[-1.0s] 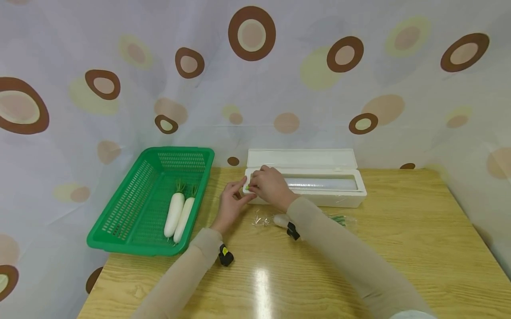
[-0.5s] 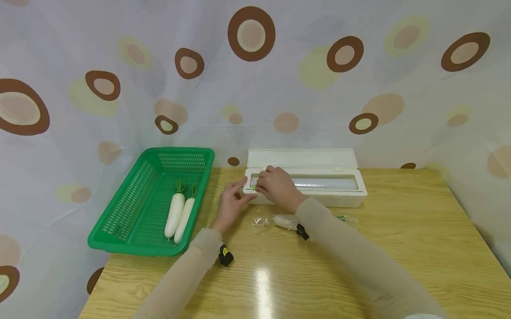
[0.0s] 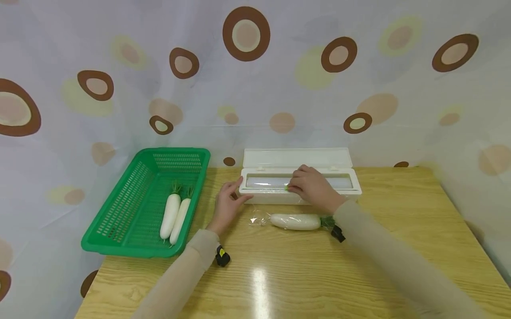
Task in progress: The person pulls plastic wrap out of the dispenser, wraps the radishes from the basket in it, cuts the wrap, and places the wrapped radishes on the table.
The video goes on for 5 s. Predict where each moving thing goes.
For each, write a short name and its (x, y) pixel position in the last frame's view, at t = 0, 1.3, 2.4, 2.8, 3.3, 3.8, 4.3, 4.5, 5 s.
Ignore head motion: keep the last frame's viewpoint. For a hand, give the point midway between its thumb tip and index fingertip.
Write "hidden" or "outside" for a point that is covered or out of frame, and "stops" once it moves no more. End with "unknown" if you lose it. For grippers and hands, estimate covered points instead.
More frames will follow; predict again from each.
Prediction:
green slide cutter: (287, 188) (350, 190) (351, 189) (355, 189) stops
left hand: (254, 184) (254, 183) (254, 183) (254, 183) (253, 183) (256, 186) (289, 214) (292, 217) (290, 213)
right hand: (293, 189) (354, 192) (355, 191) (359, 190) (358, 190) (337, 201) (318, 219) stops

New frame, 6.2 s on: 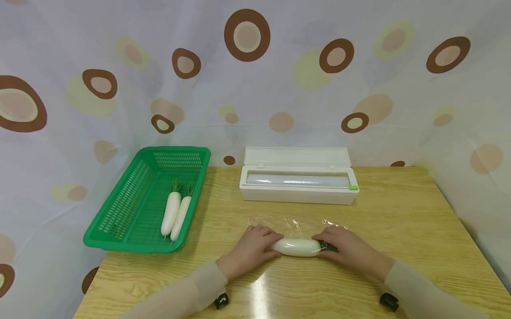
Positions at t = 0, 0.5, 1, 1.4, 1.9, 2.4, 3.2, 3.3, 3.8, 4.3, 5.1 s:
white radish with green top: (300, 247) (299, 242) (299, 239) (298, 236) (298, 230) (297, 226) (300, 237) (299, 235) (299, 229) (301, 234) (300, 227)
sheet of clear plastic wrap: (298, 237) (298, 235) (297, 232) (297, 230) (297, 229) (297, 226) (300, 237) (299, 235) (299, 229) (301, 234) (300, 227)
left hand: (286, 241) (285, 239) (285, 234) (285, 230) (285, 227) (283, 221) (284, 237) (283, 236) (283, 224) (283, 228) (280, 222)
right hand: (318, 243) (319, 240) (321, 235) (318, 234) (317, 227) (315, 223) (318, 230) (317, 228) (318, 226) (318, 229) (319, 225)

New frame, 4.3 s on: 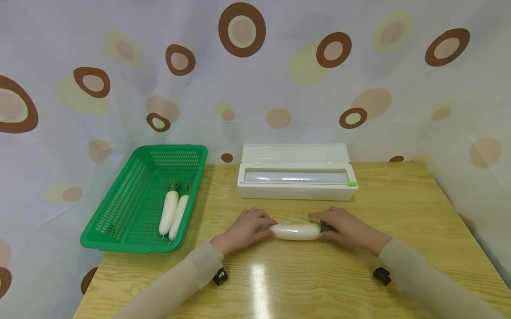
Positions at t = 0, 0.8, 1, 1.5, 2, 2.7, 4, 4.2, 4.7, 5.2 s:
white radish with green top: (299, 231) (299, 224) stops
sheet of clear plastic wrap: (299, 231) (299, 224) stops
left hand: (281, 226) (279, 219) (276, 219) (270, 218) (268, 218) (277, 213) (283, 216) (281, 218) (283, 223) (286, 217)

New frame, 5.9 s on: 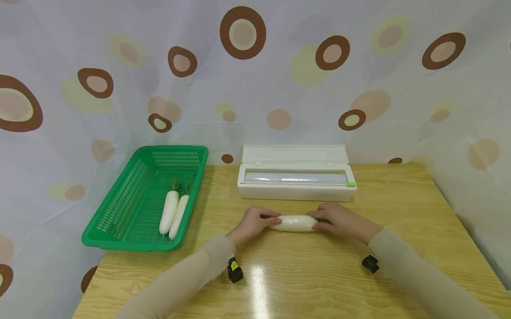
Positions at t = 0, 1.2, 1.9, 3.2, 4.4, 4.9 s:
right hand: (313, 219) (331, 221) (342, 219) (342, 219) (338, 223) (338, 220)

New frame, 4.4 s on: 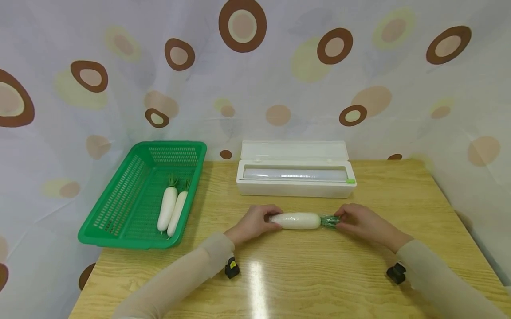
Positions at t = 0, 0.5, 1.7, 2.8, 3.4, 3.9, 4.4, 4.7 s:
white radish with green top: (301, 221) (301, 221) (302, 221) (315, 243) (319, 239) (332, 242) (335, 239) (358, 212)
sheet of clear plastic wrap: (301, 221) (301, 221) (302, 221) (315, 243) (319, 239) (332, 242) (335, 239) (358, 212)
left hand: (289, 218) (283, 215) (283, 216) (274, 207) stops
right hand: (338, 220) (337, 217) (326, 206) (322, 230) (329, 233) (329, 240) (337, 239) (367, 210)

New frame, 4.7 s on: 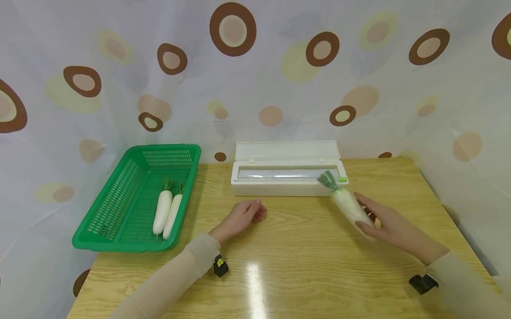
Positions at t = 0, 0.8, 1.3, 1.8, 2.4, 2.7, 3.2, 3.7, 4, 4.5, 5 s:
white radish with green top: (350, 208) (403, 182) (400, 182) stops
sheet of clear plastic wrap: (350, 208) (403, 182) (400, 182) stops
left hand: (269, 205) (268, 209) (268, 208) (269, 209) (269, 210) (268, 207) (254, 178) (252, 179) (251, 176) stops
right hand: (358, 207) (405, 179) (403, 179) (398, 182) (399, 179) (396, 173) (351, 177) (334, 181) (334, 180) stops

